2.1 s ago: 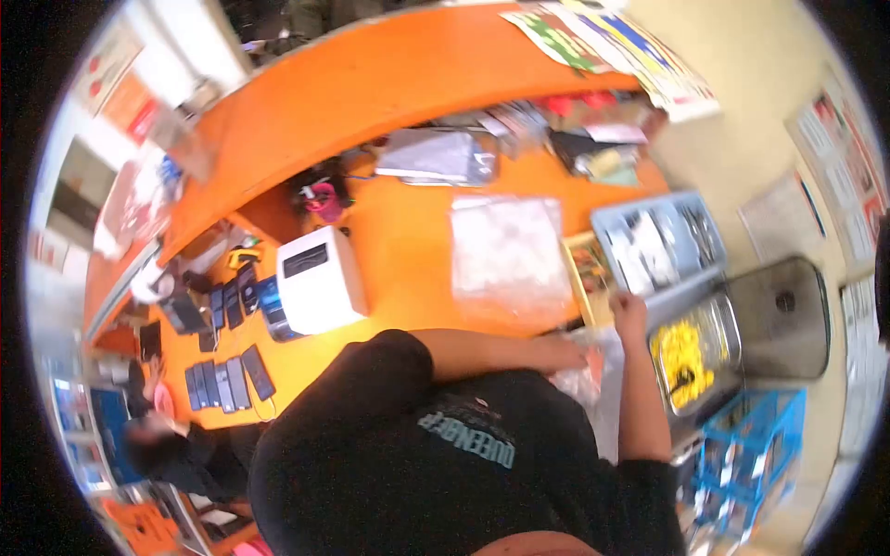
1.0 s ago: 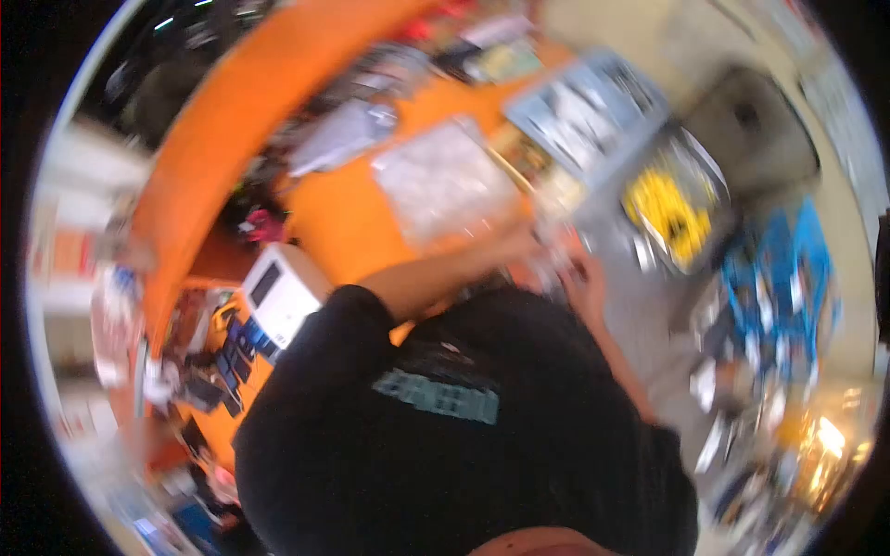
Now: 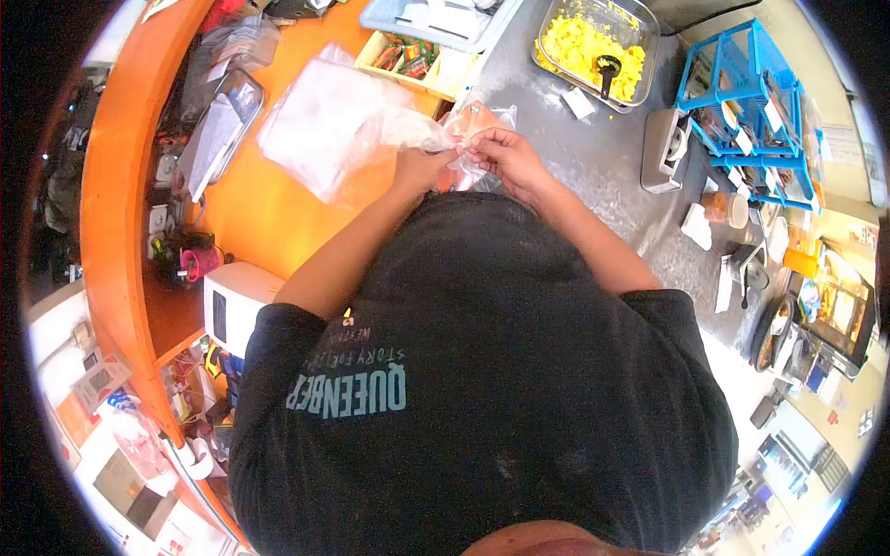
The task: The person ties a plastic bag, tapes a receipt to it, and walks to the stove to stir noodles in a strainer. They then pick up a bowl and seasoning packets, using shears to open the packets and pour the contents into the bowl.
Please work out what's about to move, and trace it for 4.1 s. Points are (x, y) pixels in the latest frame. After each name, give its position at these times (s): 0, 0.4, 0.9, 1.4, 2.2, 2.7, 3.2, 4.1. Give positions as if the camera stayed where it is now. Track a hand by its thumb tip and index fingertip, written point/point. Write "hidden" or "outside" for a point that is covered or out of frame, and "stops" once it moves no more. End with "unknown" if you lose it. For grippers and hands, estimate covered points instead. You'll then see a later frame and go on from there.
clear plastic bag with orange food box: (466, 136) (468, 136) (467, 135) (466, 137) (466, 141) (487, 146) (505, 133) (505, 133)
left hand: (460, 151)/(453, 144) (460, 149)/(459, 141) (462, 153)/(458, 150) (462, 149)/(460, 145) (456, 168)/(455, 155) (478, 153)/(481, 144) (557, 232)/(551, 228) (711, 275)/(706, 267)
right hand: (476, 142)/(472, 143) (471, 149)/(467, 150) (472, 146)/(468, 147) (471, 147)/(467, 149) (475, 150)/(473, 144) (556, 174)/(557, 169) (722, 296)/(734, 299) (693, 290)/(684, 283)

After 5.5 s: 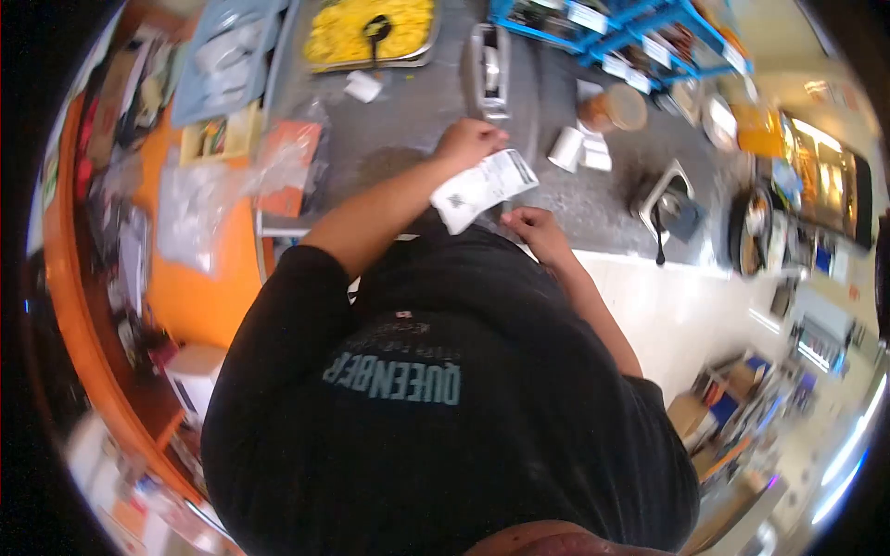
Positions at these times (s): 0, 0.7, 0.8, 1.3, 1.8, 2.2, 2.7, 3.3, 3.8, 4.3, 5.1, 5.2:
clear plastic bag with orange food box: (288, 167) (288, 167) (294, 154) (313, 145) (283, 151) stops
long printed receipt: (483, 189) (277, 231) (271, 219) (297, 195) (207, 265) (207, 265) (207, 265) (207, 265) (235, 261) (246, 235) (277, 208) (277, 206)
small folded white paper slip: (363, 86) (363, 86) (363, 86) (363, 86) (323, 120) (271, 173) (276, 235) (306, 264) (265, 252) stops
torn-off white paper piece: hidden hidden hidden hidden hidden hidden hidden (302, 212) (258, 211) (242, 169) (254, 173) (254, 173)
left hand: (500, 136)/(501, 142) (246, 220)/(247, 208) (241, 205)/(240, 194) (261, 185)/(257, 176) (203, 209)/(199, 197) (251, 205)/(253, 187) (270, 251)/(262, 245) (291, 271)/(289, 269) (249, 265)/(249, 260) (259, 260)/(259, 253) stops
right hand: (504, 220)/(506, 229) (315, 222)/(327, 216) (303, 207)/(315, 206) (337, 154)/(340, 147) (317, 131)/(323, 114) (259, 217)/(268, 200) (269, 256)/(260, 245) (305, 214)/(308, 195) (261, 215)/(264, 212) (245, 169)/(248, 161) (279, 185)/(296, 156) (281, 179)/(286, 147)

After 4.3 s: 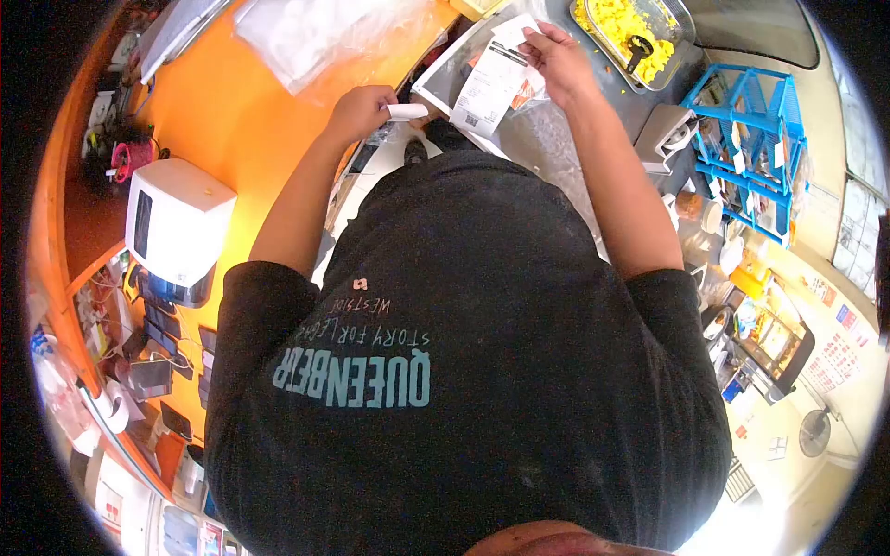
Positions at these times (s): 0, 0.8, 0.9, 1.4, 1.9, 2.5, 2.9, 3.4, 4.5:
clear plastic bag with orange food box: (523, 83) (523, 83) (523, 83) (511, 66) (340, 110) (252, 198) (252, 198) hidden hidden
long printed receipt: (488, 89) (497, 90) (494, 87) (484, 83) (355, 132) hidden hidden hidden hidden
small folded white paper slip: (406, 111) (406, 111) (400, 111) (370, 250) (435, 284) (520, 328) (637, 342) (654, 274) (711, 278)
curled white receipt: (661, 214) (661, 214) (661, 214) (661, 214) (661, 214) (661, 214) (661, 214) (661, 214) (686, 256)
dark mesh food cover: (751, 28) (751, 28) (751, 28) (751, 28) (751, 28) (751, 28) (751, 28) outside (704, 59)
left hand: (386, 114)/(390, 106) (385, 114)/(388, 105) (382, 117)/(384, 108) (369, 259)/(361, 253) (380, 364)/(379, 362) (518, 330)/(510, 325) (654, 305)/(658, 287) unknown
right hand: (523, 35)/(522, 31) (525, 77)/(556, 73) (535, 77)/(562, 61) (512, 57)/(526, 29) (324, 73)/(328, 52) (528, 347)/(528, 327) (635, 347)/(635, 343) (654, 277)/(651, 274) (710, 277)/(712, 271)

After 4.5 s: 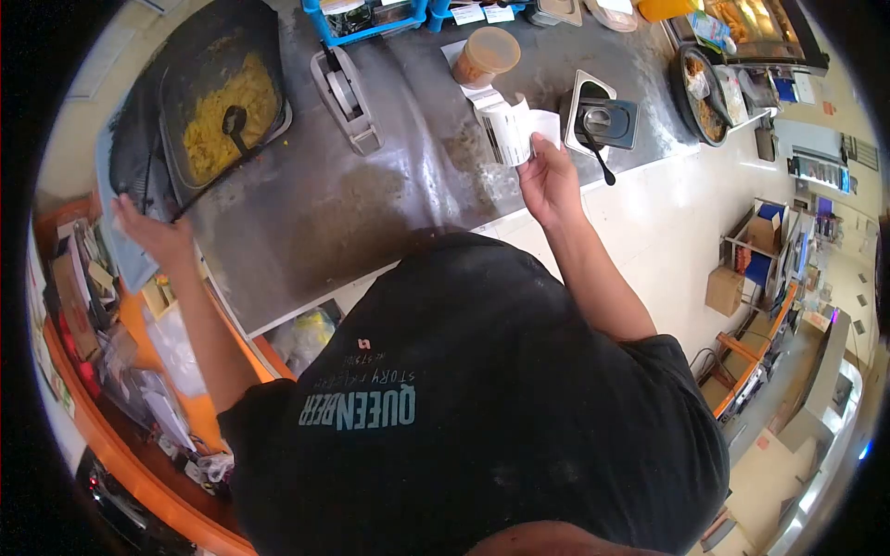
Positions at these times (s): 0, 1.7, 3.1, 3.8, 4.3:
small folded white paper slip: (545, 129) (722, 289) (773, 328) (768, 322) hidden
curled white receipt: (508, 135) (711, 278) (770, 326) (765, 318) hidden
dark mesh food cover: (195, 111) (431, 112) hidden hidden hidden
left hand: (168, 204)/(125, 191) (579, 82)/(575, 86) (774, 326)/(772, 330) (768, 324)/(767, 323) (768, 342)/(766, 340)
right hand: (538, 136)/(536, 121) (722, 288)/(723, 284) (772, 326)/(776, 329) (763, 350)/(762, 348) (711, 370)/(708, 371)

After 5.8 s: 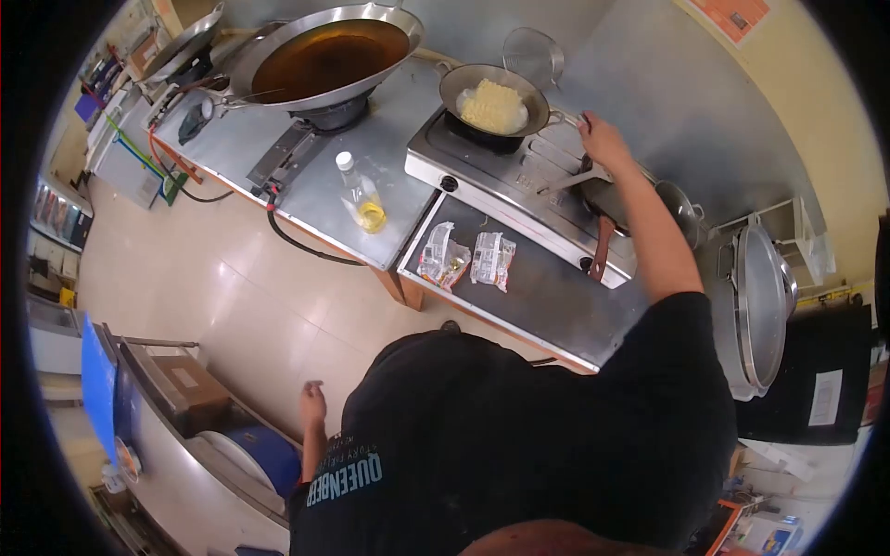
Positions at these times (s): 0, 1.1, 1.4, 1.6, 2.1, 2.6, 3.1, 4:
wire mesh strainer with long handle: (534, 58) (497, 74) (496, 87) (492, 85) (485, 87) (473, 88) (492, 92) (488, 89)
left hand: (315, 386)/(322, 386) (319, 313)/(324, 315) (326, 347)/(327, 349) (325, 350)/(327, 352) (324, 341)/(325, 342) (320, 338)/(323, 343) unknown
right hand: (576, 123)/(579, 114) (558, 128)/(559, 116) (558, 131)/(558, 117) (564, 129)/(562, 114) (544, 133)/(545, 121) (534, 140)/(534, 127) (556, 123)/(558, 115) (548, 140)/(550, 129)

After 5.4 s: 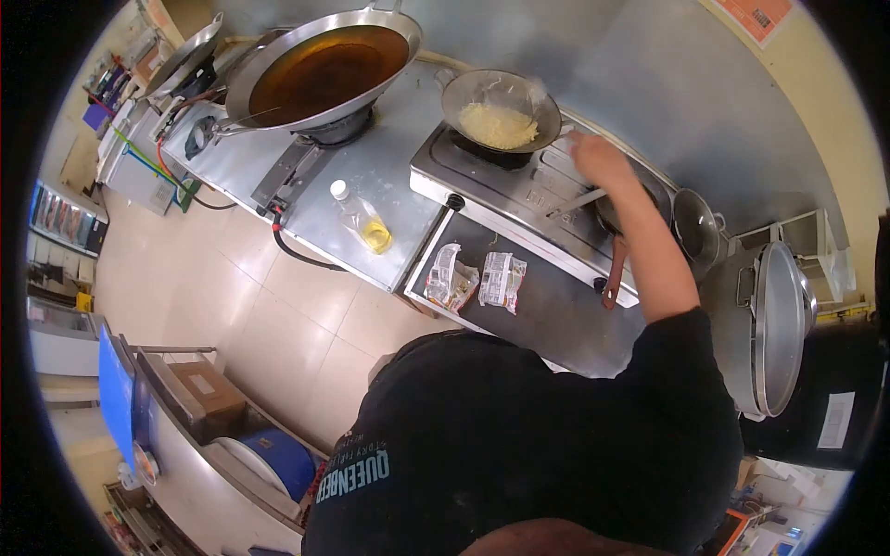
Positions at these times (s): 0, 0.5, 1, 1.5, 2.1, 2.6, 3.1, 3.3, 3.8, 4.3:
wire mesh strainer with long handle: (509, 103) (509, 111) (506, 133) hidden hidden hidden hidden hidden hidden hidden
left hand: (358, 423)/(360, 423) (339, 457)/(342, 452) (431, 516)/(433, 513) outside outside unknown
right hand: (572, 151)/(575, 147) (567, 137)/(571, 130) (518, 176)/(527, 161) outside outside unknown

